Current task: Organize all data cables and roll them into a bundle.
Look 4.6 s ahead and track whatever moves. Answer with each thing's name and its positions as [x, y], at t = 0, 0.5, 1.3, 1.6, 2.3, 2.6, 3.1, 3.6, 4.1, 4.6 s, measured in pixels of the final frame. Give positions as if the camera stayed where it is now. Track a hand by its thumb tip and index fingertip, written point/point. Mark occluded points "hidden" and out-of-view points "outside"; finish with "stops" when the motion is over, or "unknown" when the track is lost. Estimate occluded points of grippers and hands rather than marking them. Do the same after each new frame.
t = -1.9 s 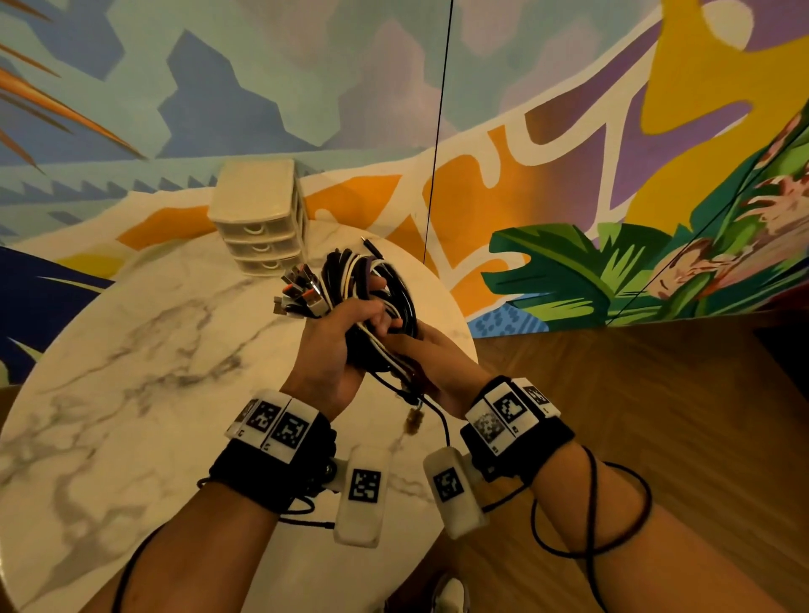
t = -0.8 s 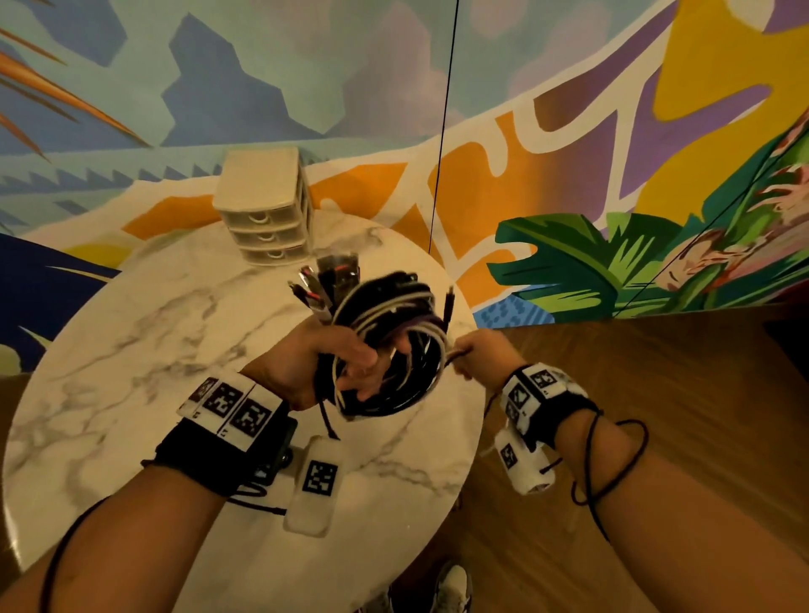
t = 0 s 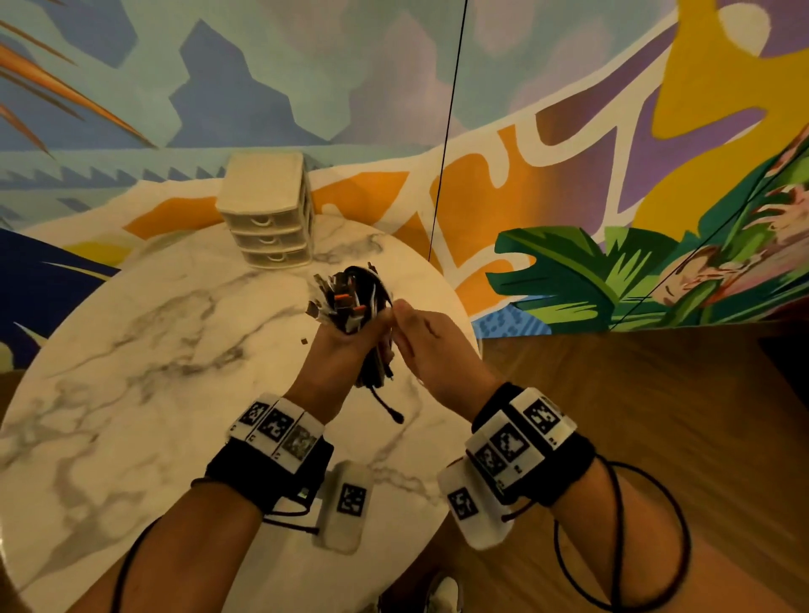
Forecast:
bundle of black and white cables: [362, 316] [364, 306] [388, 356] [364, 317] [380, 358] [358, 317] [361, 316] [376, 340] [382, 335] [348, 336]
left hand: [392, 305]/[394, 323] [375, 308]/[387, 279] [395, 394]/[402, 372] [397, 343]/[386, 332] [396, 408]/[395, 386] [384, 346]/[374, 351] [367, 313]/[384, 321] [381, 355]/[390, 345] [399, 373]/[396, 375] [361, 348]/[354, 345]
right hand: [394, 298]/[411, 350] [375, 390]/[392, 434] [422, 326]/[439, 353] [415, 301]/[414, 331] [448, 280]/[449, 313] [401, 319]/[405, 357] [370, 345]/[372, 388] [387, 384]/[406, 406] [396, 359]/[401, 376] [377, 332]/[373, 364]

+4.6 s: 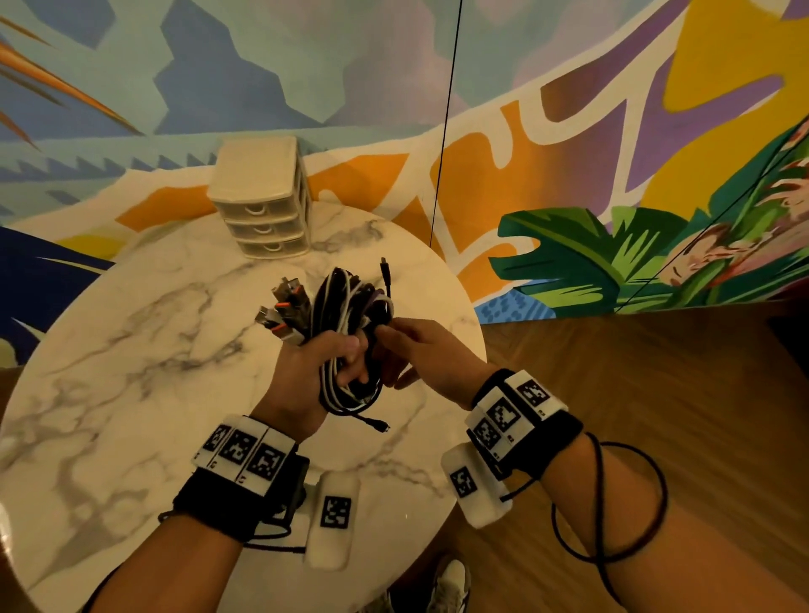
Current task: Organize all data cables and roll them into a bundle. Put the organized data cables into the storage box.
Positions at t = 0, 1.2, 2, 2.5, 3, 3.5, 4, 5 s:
bundle of black and white cables: [348, 331] [335, 327] [319, 318] [290, 313] [209, 298] [183, 288] [131, 261] [194, 273]
clear plastic drawer: [272, 248] [272, 248] [272, 248] [272, 248] [272, 248] [263, 246] [250, 261] [192, 212]
left hand: [361, 343]/[354, 341] [325, 319]/[336, 310] [319, 319]/[319, 304] [299, 311]/[298, 306] [214, 303]/[215, 291] [167, 281]/[165, 270] [133, 257]/[123, 239] [205, 280]/[206, 266]
right hand: [379, 325]/[375, 359] [358, 312]/[353, 309] [335, 305]/[331, 305] [301, 298]/[307, 294] [242, 256]/[245, 269] [268, 276]/[271, 251] [272, 310]/[269, 294] [256, 244]/[246, 252]

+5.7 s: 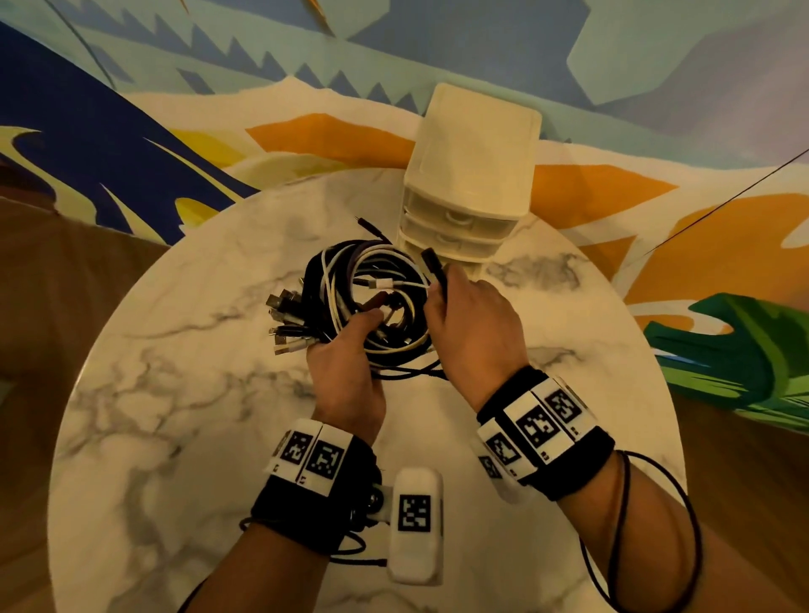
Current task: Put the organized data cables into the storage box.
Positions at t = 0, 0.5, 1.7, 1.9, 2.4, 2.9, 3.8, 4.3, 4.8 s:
bundle of black and white cables: [369, 306] [361, 309] [354, 308] [356, 308] [380, 298] [420, 286] [399, 332] [408, 313] [434, 322]
left hand: [388, 313]/[366, 302] [391, 325]/[390, 306] [385, 318]/[364, 298] [382, 317]/[362, 292] [389, 313]/[380, 279] [427, 300]/[410, 280] [392, 343]/[393, 330] [399, 313]/[379, 296] [423, 323]/[394, 295]
right hand: [433, 279]/[439, 290] [382, 291]/[388, 278] [381, 300]/[370, 296] [377, 295]/[367, 288] [387, 288]/[384, 282] [426, 273]/[430, 269] [409, 322]/[407, 325] [415, 321]/[446, 320] [446, 335]/[463, 288]

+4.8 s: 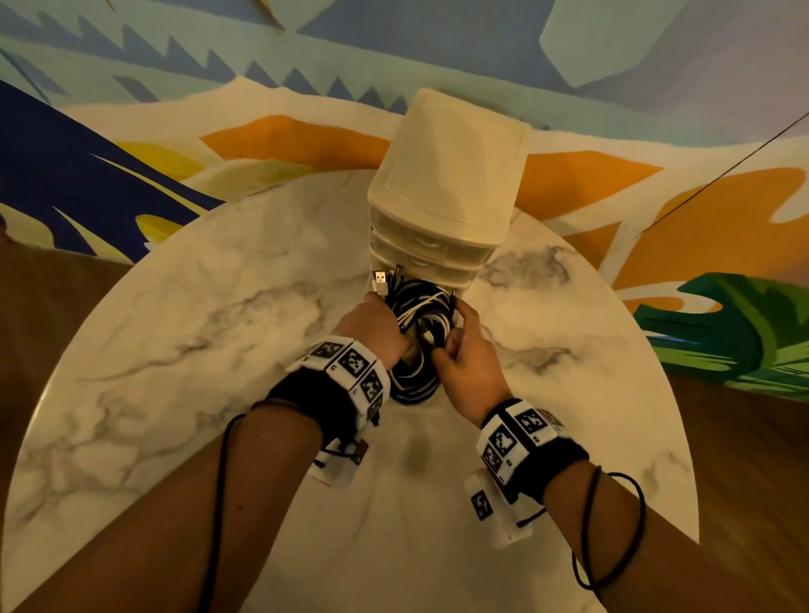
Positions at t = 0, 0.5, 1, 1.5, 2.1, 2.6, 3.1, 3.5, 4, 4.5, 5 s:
bundle of black and white cables: [420, 334] [423, 339] [417, 345] [418, 394] [421, 344] [427, 335] [424, 333] [423, 329] [428, 326] [436, 310] [440, 306]
clear plastic drawer: [423, 342] [423, 342] [423, 342] [423, 342] [423, 342] [423, 342] [423, 342] [423, 342] [423, 342] [423, 342] [440, 318]
left hand: [408, 336]/[375, 308] [391, 317]/[381, 291] [395, 341]/[385, 320] [398, 357]/[382, 321] [401, 327]/[388, 280] [401, 324]/[391, 275] [407, 322]/[394, 279] [405, 322]/[390, 281] [405, 310]/[408, 263] [409, 300]/[411, 253] [431, 318]/[419, 273]
right hand: [433, 348]/[447, 296] [379, 316]/[364, 288] [369, 315]/[359, 283] [376, 309]/[382, 296] [476, 320]/[497, 305] [421, 415]/[415, 431] [433, 341]/[433, 342] [423, 331]/[434, 332] [437, 324]/[475, 288] [442, 315]/[481, 278] [414, 363]/[469, 281]

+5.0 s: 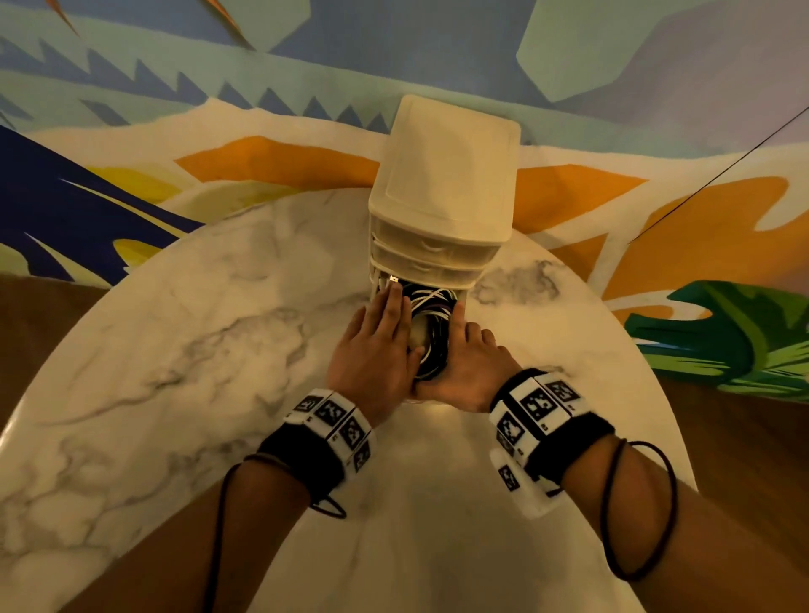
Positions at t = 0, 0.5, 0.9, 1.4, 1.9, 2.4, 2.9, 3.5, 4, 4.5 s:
bundle of black and white cables: [427, 329] [427, 332] [425, 332] [423, 331] [408, 326] [409, 322] [410, 315] [412, 333] [418, 325] [412, 334]
left hand: [417, 342]/[403, 294] [414, 324]/[410, 309] [410, 340]/[408, 337] [409, 330]/[411, 317] [425, 377]/[421, 376] [432, 349]/[423, 367] [420, 333]/[422, 337] [362, 356]/[383, 351] [413, 369]/[413, 361] [368, 309]/[366, 291]
right hand: [402, 390]/[456, 300] [432, 356]/[460, 306] [429, 353]/[457, 299] [433, 345]/[452, 288] [449, 328]/[464, 284] [441, 342]/[450, 313] [402, 401]/[418, 323] [414, 377]/[420, 330] [409, 393]/[412, 335] [422, 365]/[419, 336]

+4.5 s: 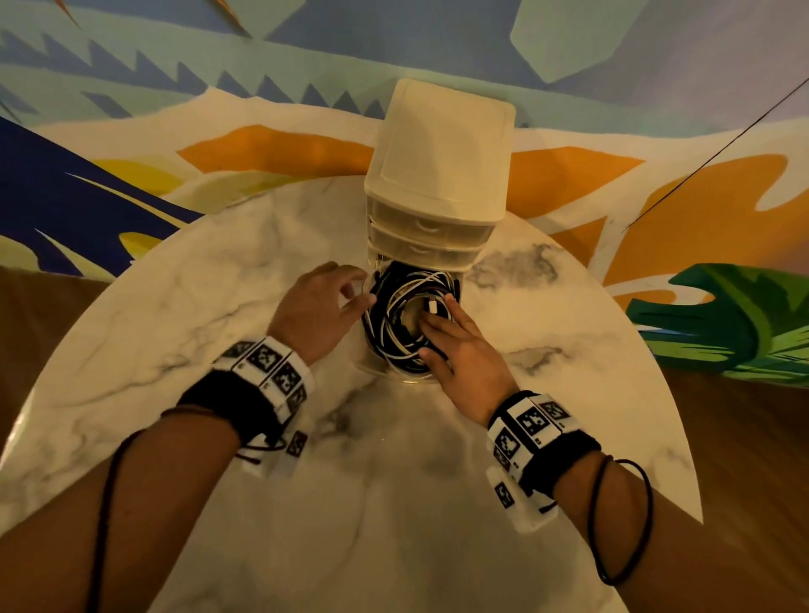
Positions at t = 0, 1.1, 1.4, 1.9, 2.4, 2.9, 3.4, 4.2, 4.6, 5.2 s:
bundle of black and white cables: [411, 316] [414, 311] [422, 306] [424, 298] [430, 296] [433, 294] [435, 306] [431, 301] [433, 288] [443, 291]
clear plastic drawer: [407, 336] [407, 336] [416, 324] [419, 319] [426, 315] [434, 306] [431, 318] [431, 307] [432, 295] [442, 299]
left hand: [367, 291]/[365, 275] [400, 339]/[370, 290] [427, 332]/[416, 284] [429, 321]/[418, 278] [429, 320]/[422, 273] [430, 326]/[422, 279] [430, 330]/[421, 286] [430, 317]/[425, 280] [427, 306]/[429, 275] [417, 331]/[426, 303]
right hand: [421, 346]/[418, 319] [403, 372]/[419, 313] [405, 366]/[412, 302] [411, 356]/[414, 293] [419, 354]/[427, 294] [416, 358]/[425, 309] [419, 370]/[426, 322] [392, 357]/[406, 312] [398, 331]/[412, 292] [439, 336]/[455, 307]

